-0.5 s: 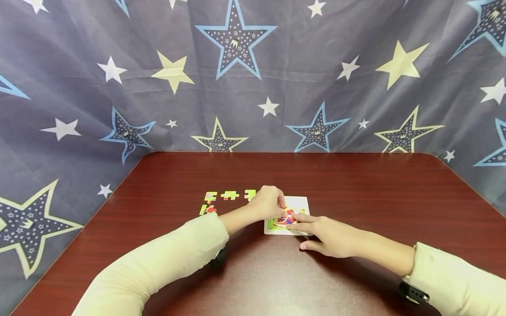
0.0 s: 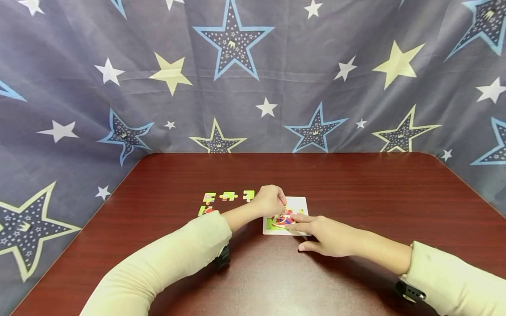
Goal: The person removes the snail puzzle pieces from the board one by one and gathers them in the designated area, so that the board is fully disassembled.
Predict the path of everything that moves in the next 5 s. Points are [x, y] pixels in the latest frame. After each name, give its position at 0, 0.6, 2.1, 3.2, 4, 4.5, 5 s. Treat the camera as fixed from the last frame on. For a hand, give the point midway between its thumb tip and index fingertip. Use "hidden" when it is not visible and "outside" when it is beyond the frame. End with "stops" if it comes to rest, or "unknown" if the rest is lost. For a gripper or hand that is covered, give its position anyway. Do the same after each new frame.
orange and red center puzzle piece: [286, 212] [286, 210] [256, 211] [229, 214] [228, 210] stops
left hand: [280, 209] [281, 208] [250, 203] [223, 205] [222, 206] [222, 207] [228, 203]

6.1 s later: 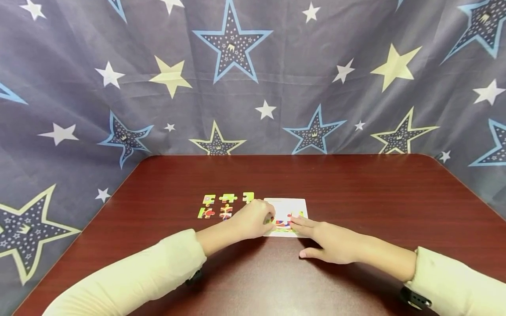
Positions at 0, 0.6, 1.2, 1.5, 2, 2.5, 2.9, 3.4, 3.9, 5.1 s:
green and red notched edge puzzle piece: [298, 214] [298, 214] [297, 216] [297, 215] [286, 207] [272, 216] [255, 216] [246, 215] [249, 212] hidden
left hand: [268, 223] [278, 215] [289, 212] [289, 210] [281, 201] [263, 213] [248, 211] [239, 211] [243, 211] [270, 226]

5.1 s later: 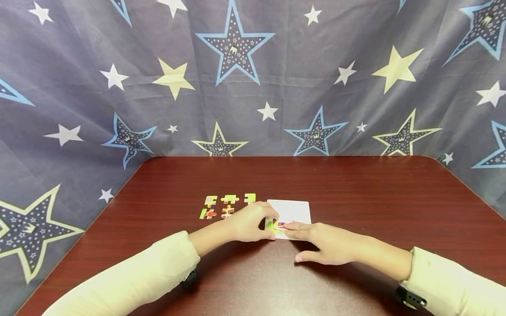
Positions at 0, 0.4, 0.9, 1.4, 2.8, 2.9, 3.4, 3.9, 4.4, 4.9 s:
green corner puzzle piece with snail body: [273, 226] [273, 226] [281, 220] [282, 219] [274, 222] [269, 222] [250, 222] [227, 225] [205, 228] [205, 230]
left hand: [272, 227] [273, 229] [279, 224] [280, 222] [268, 218] [264, 217] [244, 219] [220, 221] [200, 223] [196, 228]
right hand: [282, 244] [283, 243] [290, 237] [291, 240] [291, 240] [291, 239] [291, 234] stops

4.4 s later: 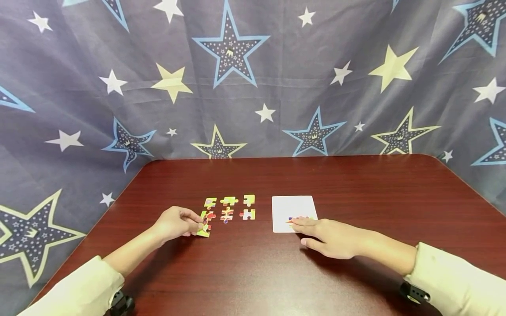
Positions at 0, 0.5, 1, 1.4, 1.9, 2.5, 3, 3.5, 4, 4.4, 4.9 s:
green corner puzzle piece with snail body: [204, 229] [204, 231] [200, 232] [193, 233] stops
left hand: [199, 225] [195, 229] [191, 231] [207, 208] [259, 206] [285, 221] [285, 221] [283, 221] [283, 221] [285, 222] [286, 217]

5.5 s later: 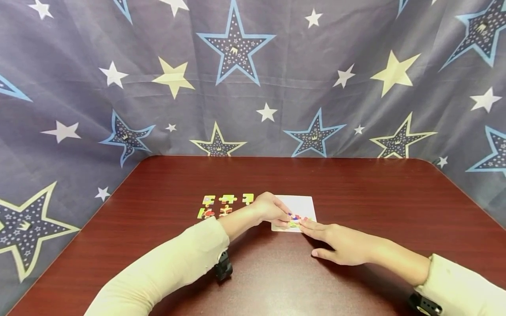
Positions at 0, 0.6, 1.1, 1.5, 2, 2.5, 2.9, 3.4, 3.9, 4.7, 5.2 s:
purple and red striped edge puzzle piece: [294, 220] [263, 213] [243, 217] [225, 230] [224, 231] stops
left hand: [285, 218] [255, 209] [233, 215] [219, 227] [215, 226] [213, 228] [215, 225] [258, 210] [287, 220] [286, 223] [301, 220]

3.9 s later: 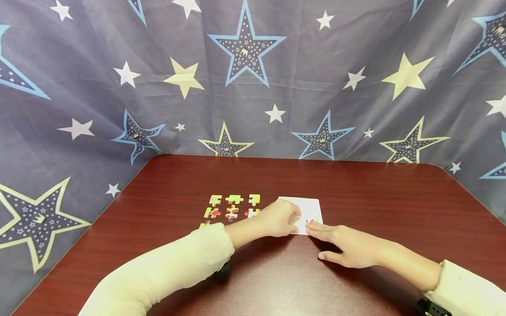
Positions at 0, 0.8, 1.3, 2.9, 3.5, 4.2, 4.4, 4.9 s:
green and pink corner puzzle piece: [310, 224] [310, 224] [314, 225] [303, 223] [292, 222] [265, 228] [258, 232] [253, 234]
left hand: [293, 222] [292, 224] [308, 222] [294, 218] [286, 216] [260, 223] [253, 226] [249, 227]
right hand: [305, 242] [312, 242] [315, 241] [306, 238] [307, 238] unknown

